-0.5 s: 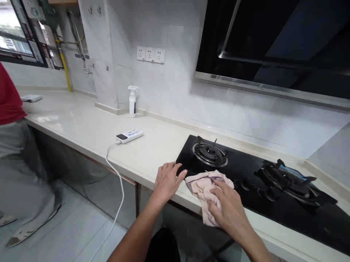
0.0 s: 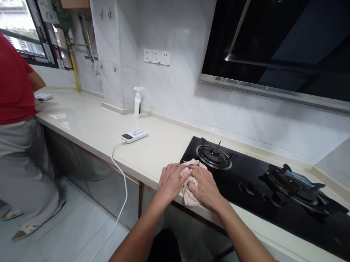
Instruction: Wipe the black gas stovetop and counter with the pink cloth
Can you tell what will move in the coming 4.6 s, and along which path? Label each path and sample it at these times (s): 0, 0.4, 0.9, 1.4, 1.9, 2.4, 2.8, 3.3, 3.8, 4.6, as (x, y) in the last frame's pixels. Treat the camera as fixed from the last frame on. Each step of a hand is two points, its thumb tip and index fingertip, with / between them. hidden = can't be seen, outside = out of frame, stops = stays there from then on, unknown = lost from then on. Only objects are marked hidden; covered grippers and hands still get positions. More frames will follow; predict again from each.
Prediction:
pink cloth: (194, 181) (190, 175) (194, 177) (192, 175) (176, 164) (180, 159) (184, 151) (186, 144) (181, 158) (167, 155)
left hand: (189, 172)/(187, 166) (188, 173)/(184, 163) (200, 181)/(197, 168) (203, 186)/(199, 171) (182, 167)/(181, 157) (192, 162)/(187, 152) (195, 153)/(191, 146) (195, 145)/(191, 140) (191, 162)/(187, 154) (176, 157)/(171, 151)
right hand: (190, 182)/(187, 176) (189, 172)/(186, 168) (223, 199)/(221, 189) (222, 202)/(222, 191) (221, 202)/(221, 191) (220, 205)/(221, 193) (221, 207)/(221, 193) (220, 204)/(220, 193) (222, 203)/(221, 191) (222, 206)/(222, 192)

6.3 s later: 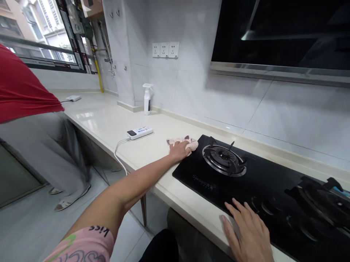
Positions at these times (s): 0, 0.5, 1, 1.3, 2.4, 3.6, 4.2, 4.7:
pink cloth: (184, 146) (190, 159) (200, 169) (206, 167) (173, 169) (167, 164) (178, 153) (184, 146)
left hand: (190, 149)/(189, 144) (199, 165)/(199, 160) (210, 178)/(212, 171) (219, 179)/(219, 169) (175, 178)/(177, 166) (177, 168)/(174, 161) (188, 156)/(185, 153) (193, 148)/(190, 145)

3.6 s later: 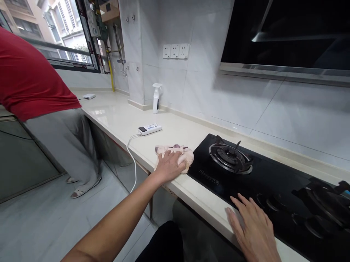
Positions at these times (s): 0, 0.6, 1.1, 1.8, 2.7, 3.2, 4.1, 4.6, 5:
pink cloth: (176, 158) (186, 149) (191, 143) (198, 152) (193, 163) (199, 162) (205, 177) (195, 170) (185, 170)
left hand: (185, 162)/(182, 156) (195, 152)/(192, 149) (200, 145)/(197, 143) (208, 157)/(207, 154) (203, 171)/(201, 165) (210, 166)/(207, 162) (214, 185)/(213, 178) (203, 177)/(203, 171) (189, 175)/(190, 169)

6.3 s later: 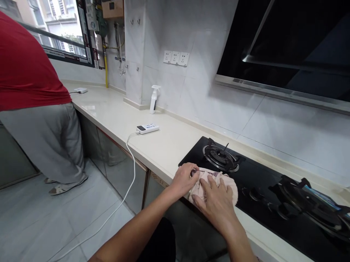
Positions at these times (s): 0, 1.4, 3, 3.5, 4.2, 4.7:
pink cloth: (213, 188) (216, 192) hidden (277, 229) (274, 222) (283, 212)
left hand: (198, 173)/(200, 170) (206, 169)/(205, 173) (204, 179)/(202, 175) (206, 180)/(204, 176) (216, 183)/(210, 176) (220, 188)/(213, 175)
right hand: (197, 194)/(201, 179) (206, 194)/(203, 189) unknown

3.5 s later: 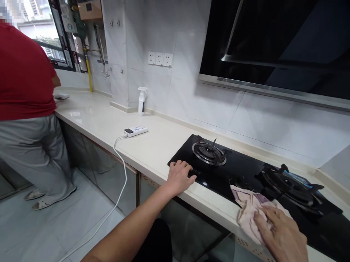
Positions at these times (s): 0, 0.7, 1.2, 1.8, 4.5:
pink cloth: (259, 213) (257, 207) (263, 196) (252, 201) hidden
left hand: (194, 176)/(193, 172) (204, 178)/(199, 172) (208, 182)/(201, 171) (207, 182)/(201, 171) (204, 183)/(203, 176)
right hand: (257, 214)/(256, 210) (253, 207)/(253, 204) (271, 193)/(269, 196) (259, 202)/(258, 198) unknown

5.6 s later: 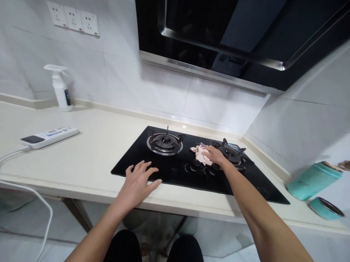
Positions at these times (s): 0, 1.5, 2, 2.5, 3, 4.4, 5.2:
pink cloth: (203, 154) (161, 188) (233, 188) (247, 197) (261, 207) (178, 182) (186, 193)
left hand: (158, 179)/(157, 171) (153, 170)/(156, 166) (159, 176)/(156, 170) (158, 176)/(156, 170) (159, 177)/(157, 171) (155, 173)/(155, 163) (189, 195)/(188, 180)
right hand: (202, 153)/(202, 149) (163, 188)/(160, 186) (235, 179)/(230, 178) unknown

